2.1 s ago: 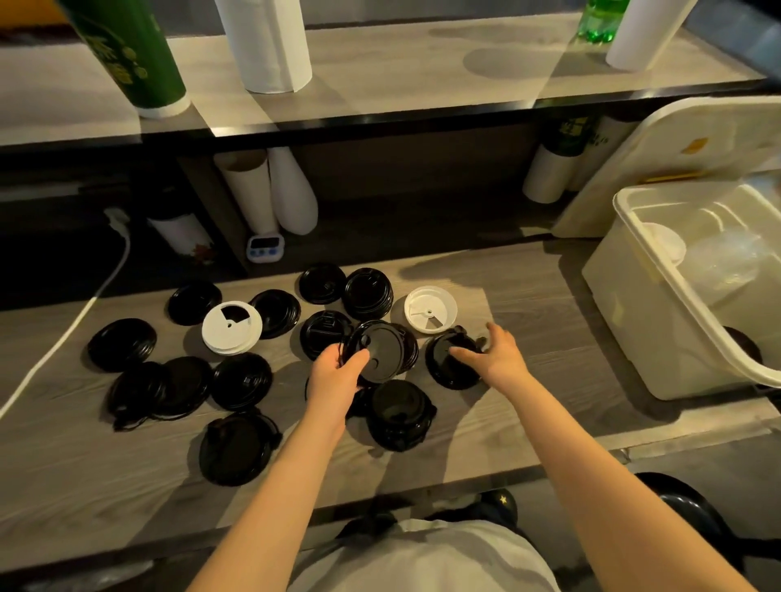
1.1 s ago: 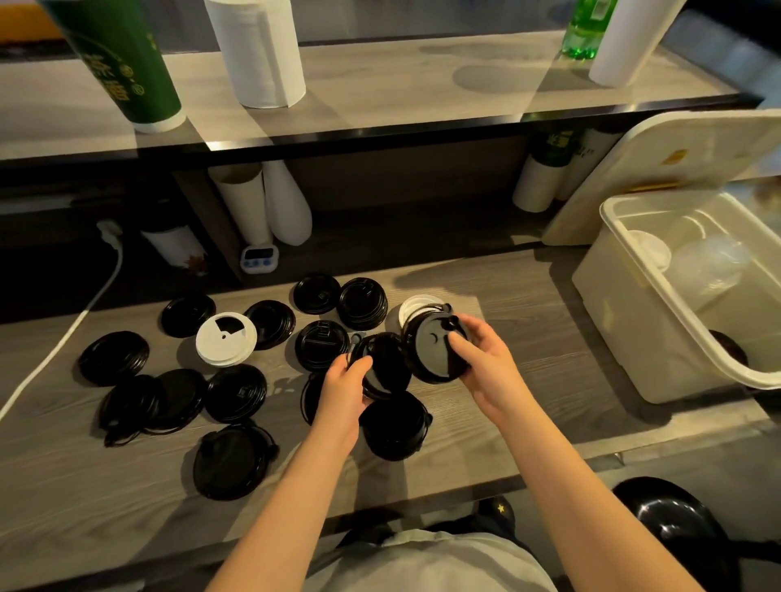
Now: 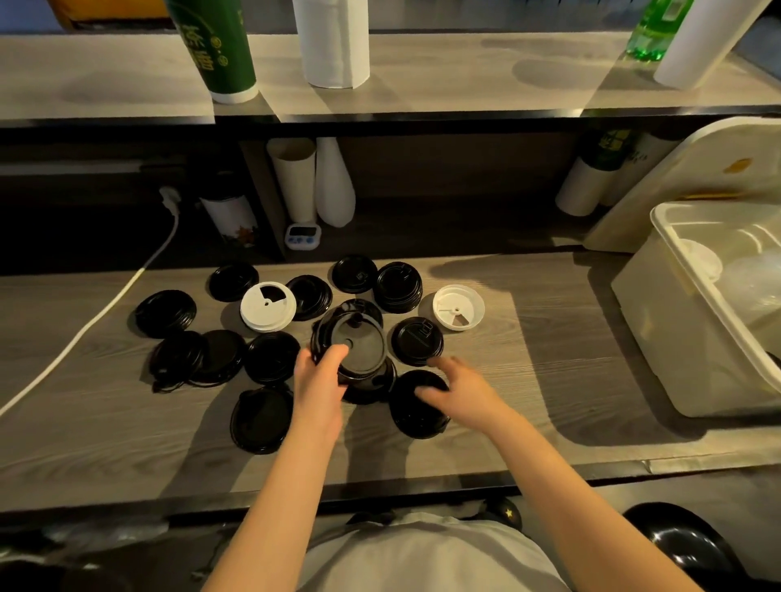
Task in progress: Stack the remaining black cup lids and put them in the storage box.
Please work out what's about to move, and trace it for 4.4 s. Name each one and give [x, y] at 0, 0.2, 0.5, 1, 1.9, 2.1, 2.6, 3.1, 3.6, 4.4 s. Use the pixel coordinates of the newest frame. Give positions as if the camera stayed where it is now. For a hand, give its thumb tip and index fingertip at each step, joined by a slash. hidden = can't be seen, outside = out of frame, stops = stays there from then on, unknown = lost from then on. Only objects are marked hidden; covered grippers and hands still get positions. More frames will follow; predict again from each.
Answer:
stack of black cup lids with stoppers: [349, 343] [335, 350] [347, 357] [374, 356] [623, 297] [751, 290] outside [773, 330] [727, 328] [735, 339]
black cup lid with stopper: [419, 402] [413, 402] [426, 349] hidden hidden hidden hidden hidden hidden hidden
left hand: [347, 345]/[337, 330] [334, 351]/[325, 342] [343, 351]/[330, 343] [346, 336]/[375, 336] [590, 297]/[591, 285] [694, 301]/[681, 289] [780, 305]/[758, 274] [757, 312]/[726, 285] [742, 310]/[715, 286] [723, 334]/[716, 332]
right hand: [415, 388]/[426, 357] [399, 416]/[419, 369] [410, 374]/[428, 329] [369, 391]/[376, 316] [630, 299]/[621, 287] [732, 292]/[746, 270] outside [752, 337]/[718, 307] [705, 321]/[688, 302] [774, 374]/[758, 360]

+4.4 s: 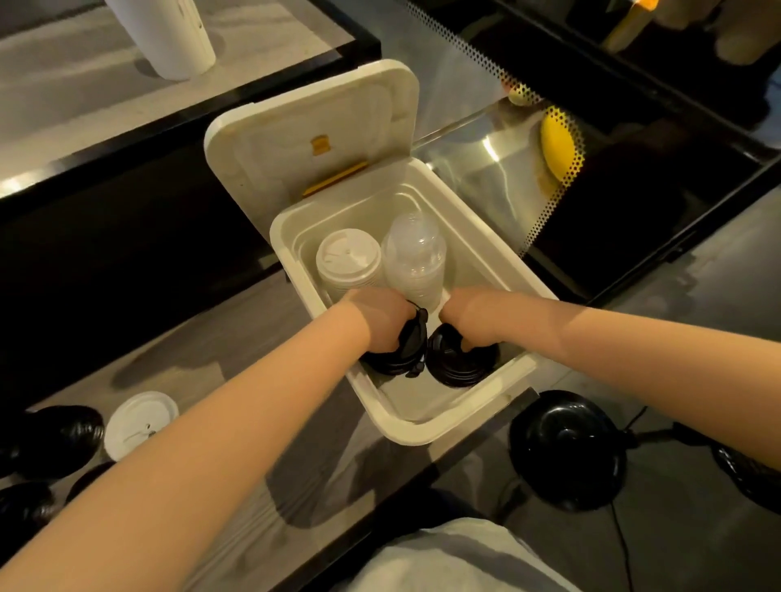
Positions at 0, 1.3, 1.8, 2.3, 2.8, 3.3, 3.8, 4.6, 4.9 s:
stack of black cup lids with stoppers: [398, 345] [374, 363] [374, 363] hidden hidden hidden hidden hidden hidden
black cup lid with stopper: [134, 587] [134, 587] [134, 587] [121, 591] [82, 543] hidden hidden hidden hidden
left hand: [398, 335]/[407, 322] [229, 329]/[217, 291] [56, 536]/[47, 500] outside outside outside outside outside outside
right hand: [460, 349]/[454, 331] [301, 332]/[300, 290] [113, 533]/[117, 493] outside/[64, 573] outside/[23, 539] outside outside outside/[27, 553] outside

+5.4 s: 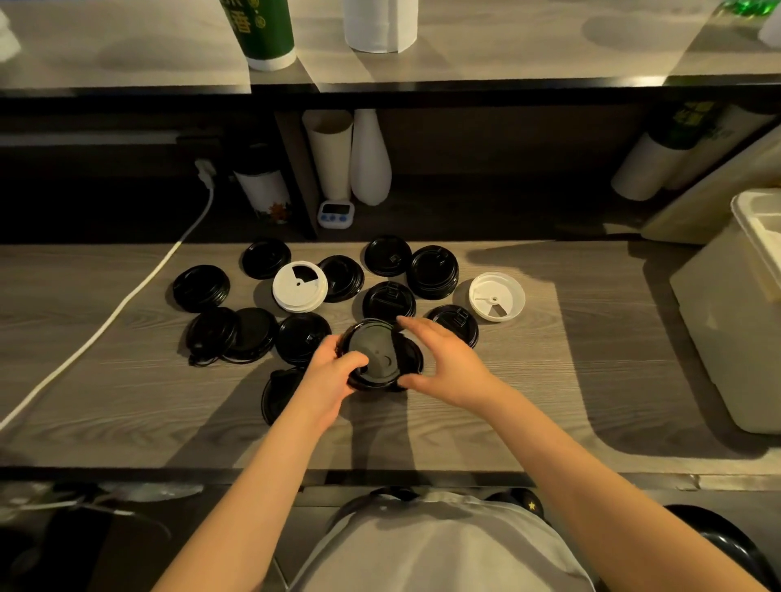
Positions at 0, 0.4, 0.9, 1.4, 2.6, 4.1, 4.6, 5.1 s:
stack of black cup lids with stoppers: [372, 354] [323, 338] [348, 346] [388, 362] [231, 349] [531, 323] outside outside
black cup lid with stopper: [408, 361] [384, 358] [404, 330] hidden hidden hidden hidden hidden
left hand: [366, 357]/[367, 336] [324, 340]/[310, 323] [347, 341]/[332, 327] [363, 345]/[381, 337] [223, 352]/[206, 339] [511, 321]/[519, 301] outside outside
right hand: [397, 378]/[398, 313] [387, 391]/[386, 338] [395, 359]/[413, 312] [385, 392]/[378, 325] [315, 418]/[286, 369] [519, 365]/[531, 278] outside outside

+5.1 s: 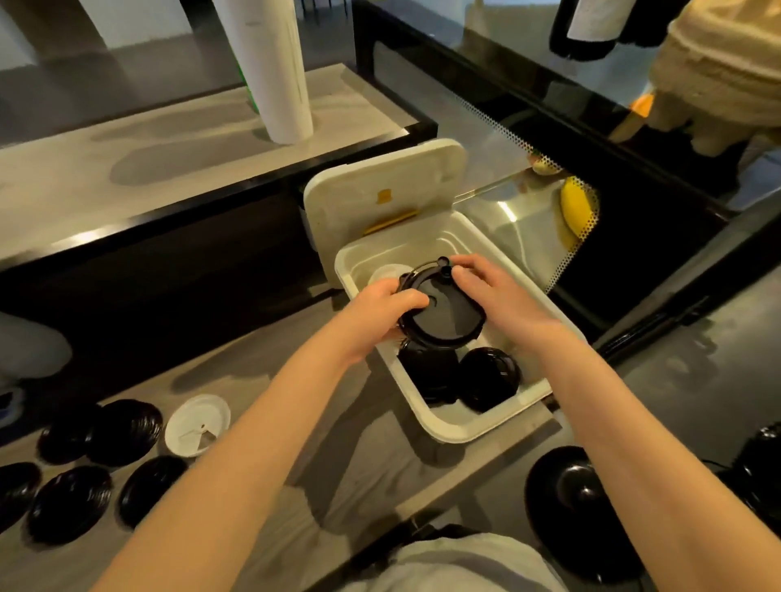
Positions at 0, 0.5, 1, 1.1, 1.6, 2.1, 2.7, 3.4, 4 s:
stack of black cup lids with stoppers: [442, 306] [433, 349] [433, 355] stops
white cup lid: [198, 425] [198, 425] [198, 425] [198, 425] [198, 425] [198, 425] [198, 425] [193, 417] [38, 456]
left hand: [425, 297]/[431, 298] [430, 330]/[417, 321] [421, 345]/[409, 331] [428, 344]/[411, 328] [424, 340]/[406, 328] [346, 301]/[329, 278] [88, 484]/[83, 452] [106, 480]/[110, 437] outside
right hand: [449, 269]/[440, 262] [443, 343]/[443, 338] [433, 344]/[452, 347] [435, 342]/[462, 350] [440, 337]/[474, 349] [389, 303]/[395, 281] [161, 462]/[173, 426] [183, 450]/[190, 424] [41, 459]/[36, 477]

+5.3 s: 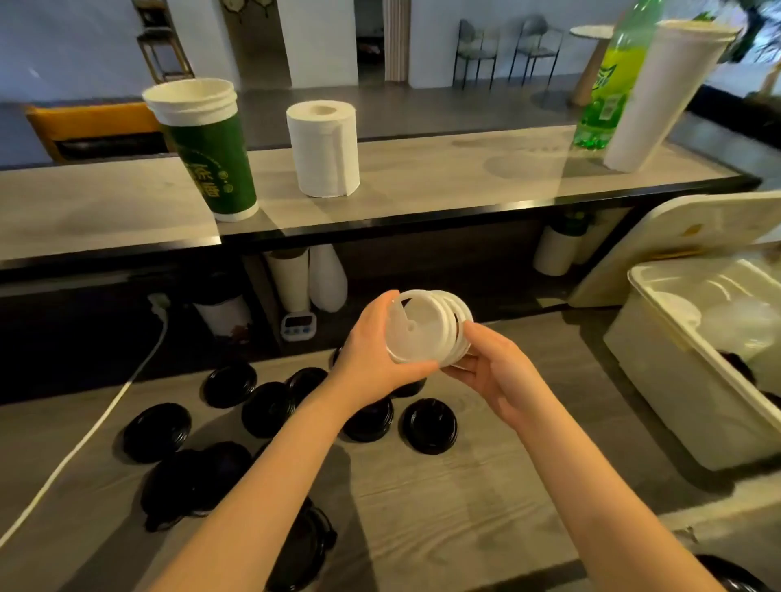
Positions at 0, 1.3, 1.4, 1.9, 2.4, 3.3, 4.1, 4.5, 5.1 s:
white cup lid: [448, 327] [742, 326] [749, 316] [734, 292] [678, 295] [670, 309] [679, 309] stops
white cup lid: [417, 327] [739, 323] [746, 312] [731, 290] [676, 293] [668, 308] [679, 306] stops
left hand: [440, 361]/[407, 292] [720, 317]/[706, 313] [732, 305]/[719, 306] [735, 278]/[725, 294] [668, 300]/[637, 272] [688, 316]/[641, 273] [610, 337]/[578, 311] [459, 426]/[433, 402] [384, 421]/[350, 382]
right hand: [460, 324]/[436, 329] [771, 298]/[757, 303] [780, 285]/[760, 288] [739, 318]/[721, 251] [681, 312]/[680, 268] [676, 326]/[656, 285] [660, 326]/[637, 299] [536, 408]/[516, 383] [414, 435]/[437, 388]

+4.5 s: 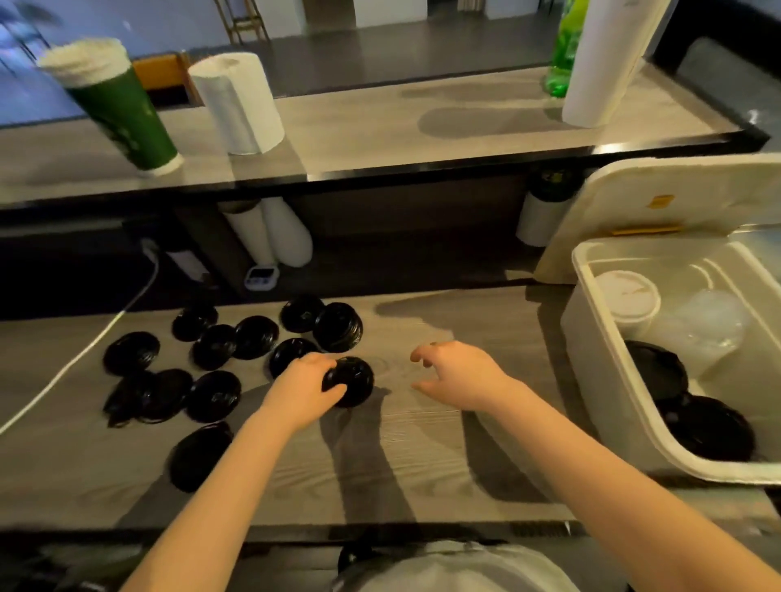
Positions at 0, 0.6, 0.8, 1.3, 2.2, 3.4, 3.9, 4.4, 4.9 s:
black ribbed cup lid stack: [290, 358] [300, 360] [301, 364] [290, 356] [243, 377] [260, 376] [205, 384] [146, 368] [191, 373]
black ribbed cup lid: [349, 381] [340, 379] [341, 380] [362, 369] hidden hidden hidden hidden hidden
black ribbed cup lid: hidden hidden hidden [289, 385] [280, 372] hidden hidden hidden hidden
black ribbed cup lid: [212, 395] [212, 395] [212, 395] [212, 395] [212, 395] [212, 395] [212, 396] [212, 397] [234, 347]
left hand: [344, 385]/[335, 359] [301, 371]/[284, 333] [301, 376]/[281, 335] [291, 377]/[278, 330] [228, 373]/[227, 362] [241, 367]/[249, 360] [181, 379]/[180, 370] [124, 370]/[124, 363] [169, 367]/[161, 363]
right hand: [411, 379]/[408, 352] [325, 387]/[362, 348] [326, 388]/[360, 359] [350, 361]/[367, 351] [276, 375]/[283, 353] [242, 407]/[256, 337] [217, 407]/[230, 350] [202, 422]/[210, 366] [209, 379]/[235, 327]

